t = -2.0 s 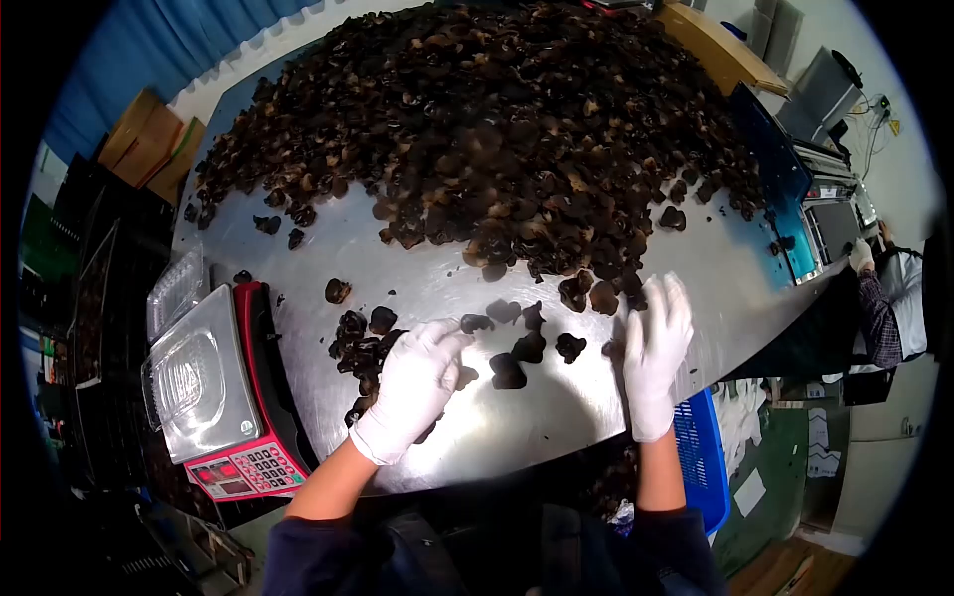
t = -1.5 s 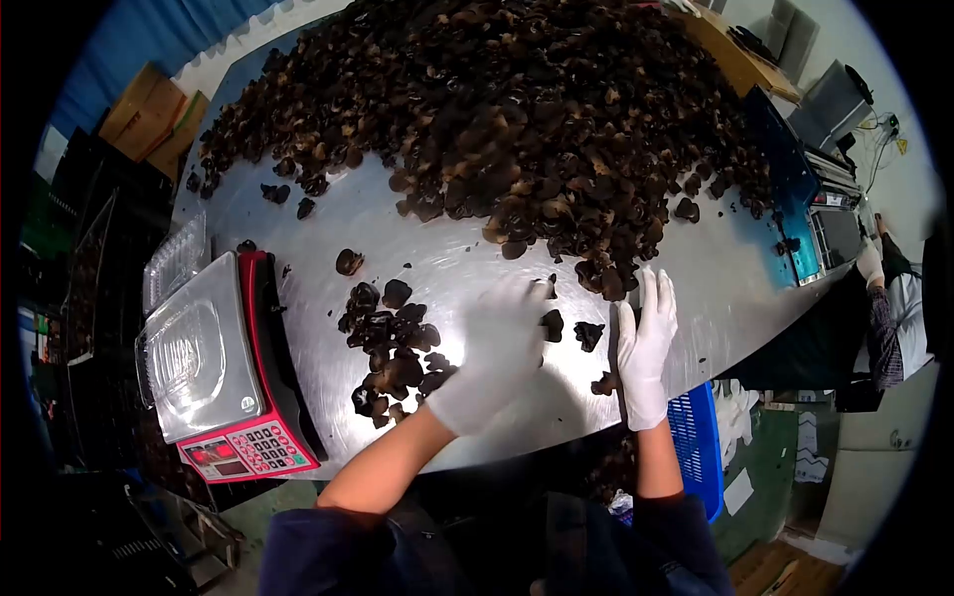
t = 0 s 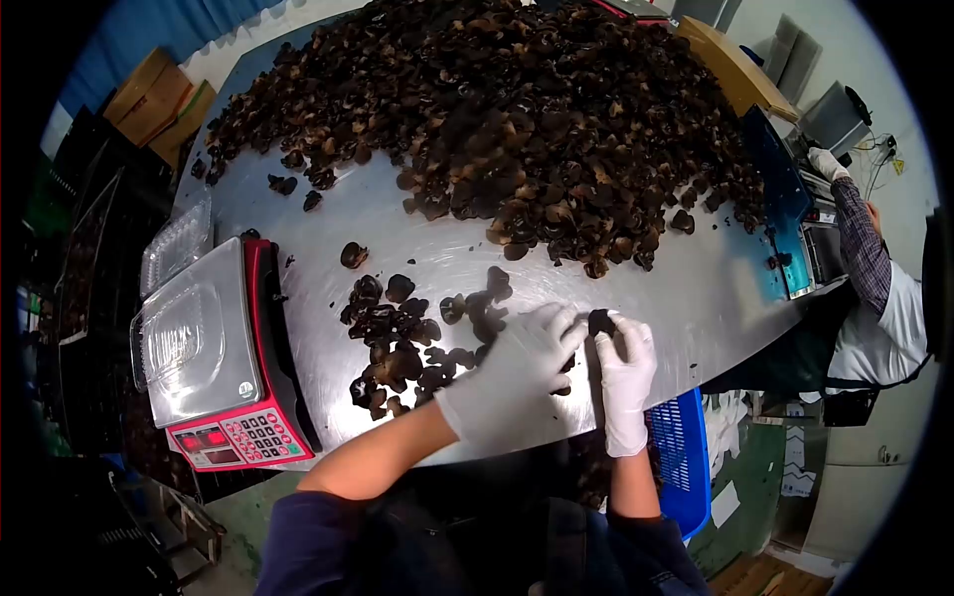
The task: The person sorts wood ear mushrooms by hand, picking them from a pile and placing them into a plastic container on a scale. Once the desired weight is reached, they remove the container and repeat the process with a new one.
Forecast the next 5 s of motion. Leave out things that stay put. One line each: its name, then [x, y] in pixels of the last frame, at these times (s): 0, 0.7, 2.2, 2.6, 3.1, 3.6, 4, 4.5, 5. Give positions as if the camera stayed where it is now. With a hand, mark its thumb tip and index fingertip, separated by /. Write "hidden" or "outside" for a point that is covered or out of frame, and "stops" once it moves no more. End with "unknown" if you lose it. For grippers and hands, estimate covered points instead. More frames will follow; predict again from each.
large handful of wood ear mushrooms: [402, 343] [402, 344] [451, 343] stops
left hand: [568, 360]/[568, 334] [473, 394]/[470, 375] [497, 228]/[483, 222] [498, 255]/[489, 237] [499, 221]/[486, 224] [508, 257]/[482, 251] [468, 247]/[450, 240] [506, 249]/[505, 235] [403, 307]/[425, 284]
right hand: [600, 338]/[608, 318] [537, 313]/[536, 299] [563, 331]/[559, 305] [567, 275]/[558, 253] [612, 235]/[616, 229] [576, 258]/[584, 240] [603, 264]/[605, 261] [645, 327]/[649, 304] [614, 288]/[613, 284]

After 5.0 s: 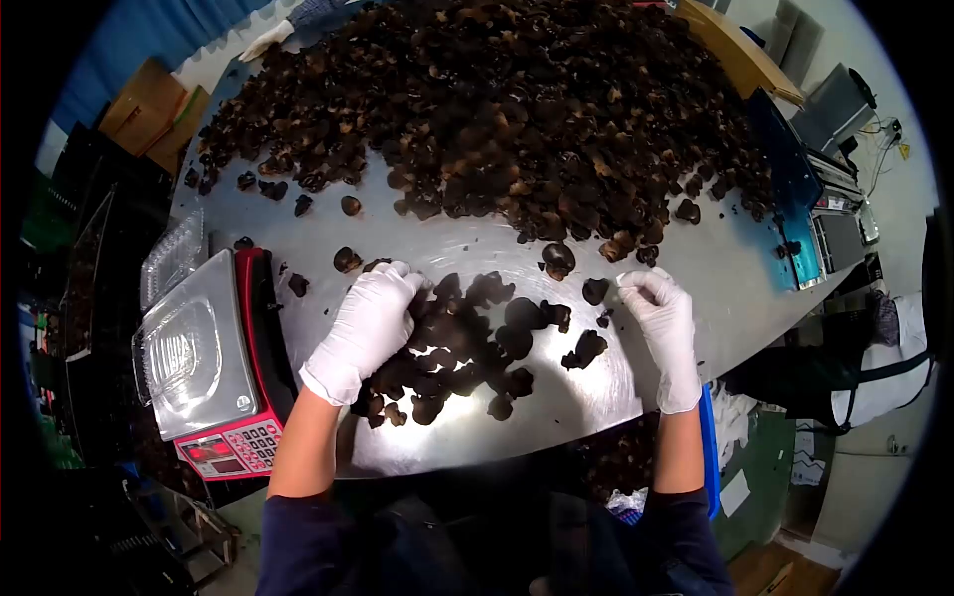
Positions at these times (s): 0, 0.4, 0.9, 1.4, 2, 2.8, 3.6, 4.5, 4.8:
large handful of wood ear mushrooms: [450, 350] [450, 350] [408, 334] [451, 342] [449, 342] [449, 342] [485, 348] [476, 342] [410, 351]
left hand: [395, 313]/[417, 289] [359, 309]/[362, 274] [495, 343]/[503, 317] [408, 311]/[397, 298] [447, 206]/[437, 188] [467, 162]/[461, 166] [467, 337]/[490, 316] [444, 334]/[449, 308] [343, 377]/[340, 350]
right hand: [615, 288]/[614, 284] [679, 401]/[684, 397] [510, 294]/[519, 263] [551, 222]/[567, 169] [580, 271]/[566, 248] [682, 329]/[670, 303] [571, 354]/[564, 321] [545, 274]/[544, 248] [524, 243]/[518, 230]

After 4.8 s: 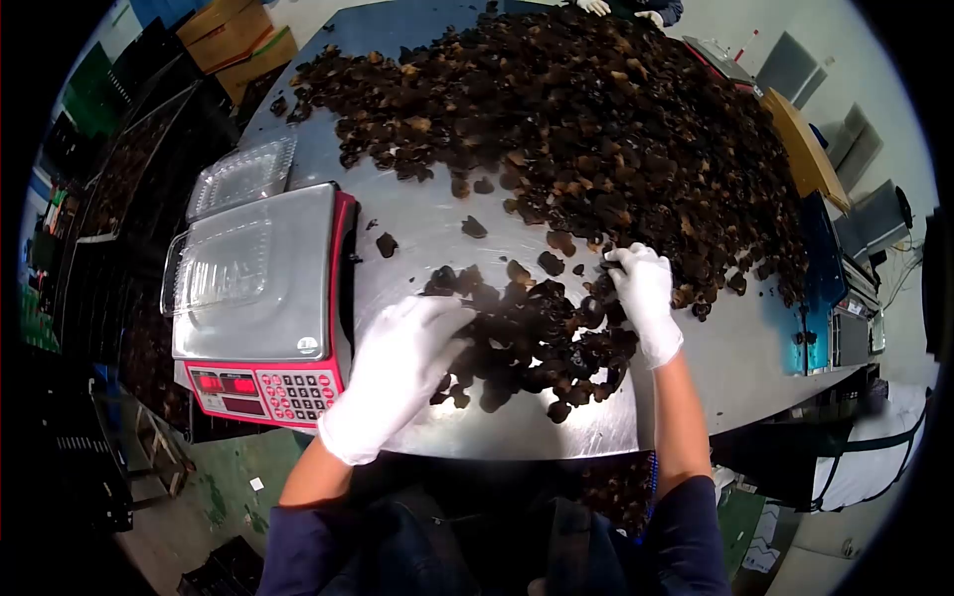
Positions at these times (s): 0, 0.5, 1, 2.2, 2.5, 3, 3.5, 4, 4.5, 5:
clear plastic container: [216, 271] [216, 271] [216, 271] [216, 271] [216, 271] [216, 271] [216, 271] [216, 271] [236, 265] [218, 276]
large handful of wood ear mushrooms: [529, 335] [508, 335] [522, 354] [188, 250] [223, 258] [221, 251] [217, 262] stops
left hand: [458, 344]/[465, 318] [469, 414]/[436, 326] [503, 386]/[523, 305] [193, 269]/[192, 233] [226, 285]/[213, 229] [213, 297]/[186, 232] [210, 294]/[163, 236] [265, 300]/[251, 281] [201, 229]/[194, 226] [154, 262]/[157, 250]
right hand: [613, 272]/[611, 259] [534, 424]/[599, 334] [532, 375]/[530, 332] [203, 269]/[202, 230] [254, 279]/[238, 222] [247, 209]/[256, 177] [280, 146]/[290, 139] [388, 171]/[386, 171] [428, 217]/[420, 202] [402, 222]/[393, 211]

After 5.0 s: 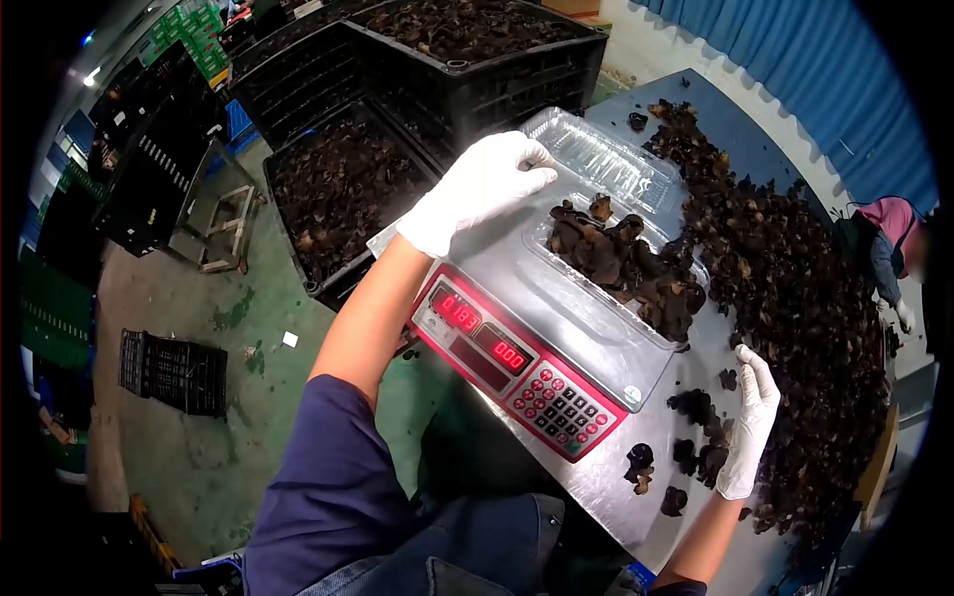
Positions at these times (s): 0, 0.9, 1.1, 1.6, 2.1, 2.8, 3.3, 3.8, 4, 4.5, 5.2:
clear plastic container: [614, 271] [674, 316] [737, 408] [741, 585] outside [765, 590] stops
clear plastic container: [604, 164] [604, 164] [604, 164] [604, 164] [551, 138] [649, 142] [615, 294] [613, 287] stops
large handful of wood ear mushrooms: [623, 268] [691, 325] [745, 416] [741, 589] outside [767, 590] [760, 593] stops
handful of wood ear mushrooms: hidden hidden hidden [712, 448] [712, 448] [712, 448] [712, 448] [712, 448] [714, 454] [723, 466] [703, 483]
left hand: [550, 177]/[546, 162] [636, 254]/[611, 217] [709, 362]/[707, 305] [682, 198]/[689, 183] [532, 130]/[537, 123] [650, 171]/[656, 168] [618, 363]/[657, 350] [646, 500]/[673, 469] [698, 473]/[721, 446] [701, 428]/[726, 401] [714, 390]/[718, 383]
right hand: [743, 368]/[740, 352] [743, 338]/[717, 327] [774, 432]/[759, 417] outside outside [762, 579]/[766, 573] [773, 473]/[773, 473] outside/[714, 587] [715, 497]/[744, 475] [736, 501]/[759, 491] [726, 489]/[730, 484]

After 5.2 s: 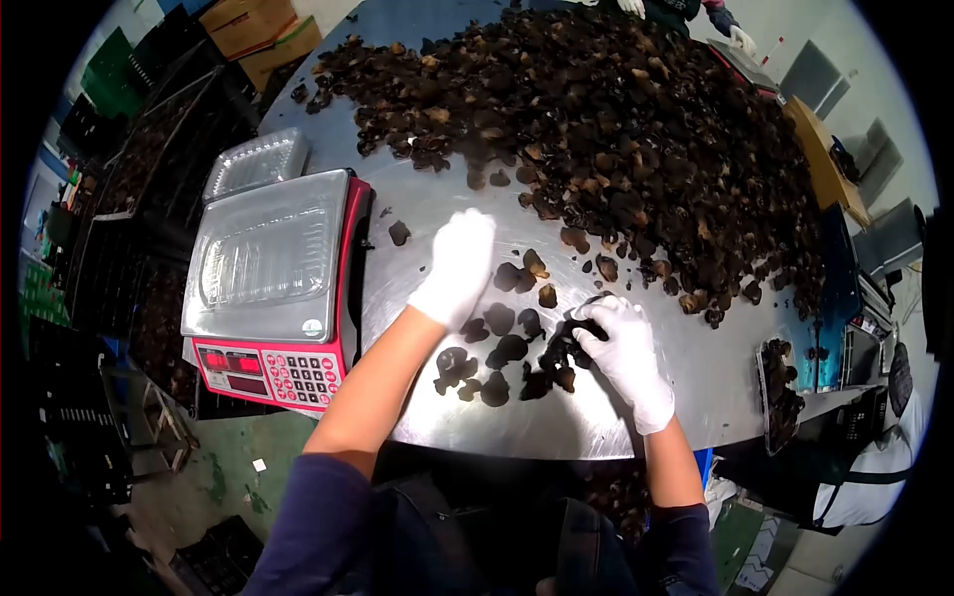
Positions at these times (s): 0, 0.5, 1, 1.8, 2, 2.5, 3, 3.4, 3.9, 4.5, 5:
handful of wood ear mushrooms: [529, 343] [535, 340] [543, 337] [410, 265] [235, 244] [250, 255] stops
small handful of wood ear mushrooms: hidden hidden hidden hidden hidden hidden [521, 302] [538, 279] [450, 356] [470, 329] [248, 234]
left hand: [481, 242]/[479, 233] [495, 393]/[480, 294] [529, 372]/[530, 287] [387, 283]/[384, 249] [233, 262]/[226, 228] [213, 278]/[200, 220] [520, 311]/[534, 258] [530, 283]/[542, 272] [443, 371]/[446, 342] [459, 340]/[454, 323] [239, 252]/[235, 220]
right hand: [581, 326]/[582, 317] [561, 381]/[586, 312] [544, 377]/[568, 303] [429, 286]/[405, 241] [253, 257]/[239, 226] [418, 224]/[419, 191] [601, 309]/[605, 300] [614, 258]/[603, 249] [544, 327]/[555, 317] [472, 338]/[468, 319] [265, 242]/[259, 206]

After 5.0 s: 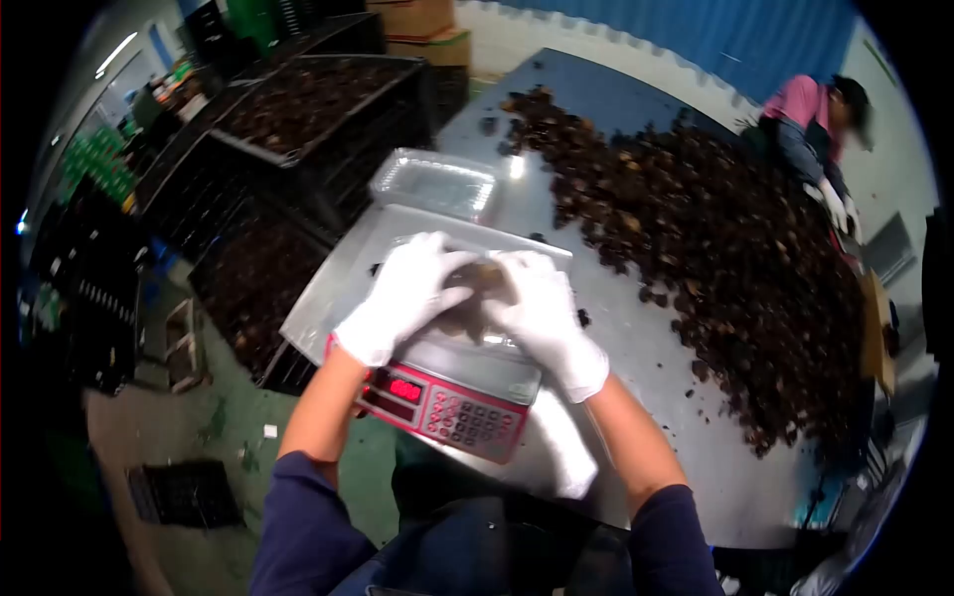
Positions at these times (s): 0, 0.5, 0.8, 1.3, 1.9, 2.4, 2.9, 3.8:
left hand: [465, 292]/[469, 258] [461, 298]/[447, 238] [543, 375]/[555, 326] [506, 324]/[528, 299] [637, 451]/[656, 418] [652, 399]/[655, 356] [649, 400]/[652, 354] [658, 415]/[652, 347]
right hand: [496, 295]/[498, 257] [565, 322]/[582, 290] [602, 357]/[611, 339] [553, 366]/[576, 328] [714, 575]/[727, 585] [675, 418]/[707, 396] [777, 433]/[799, 429] [787, 402]/[797, 400]

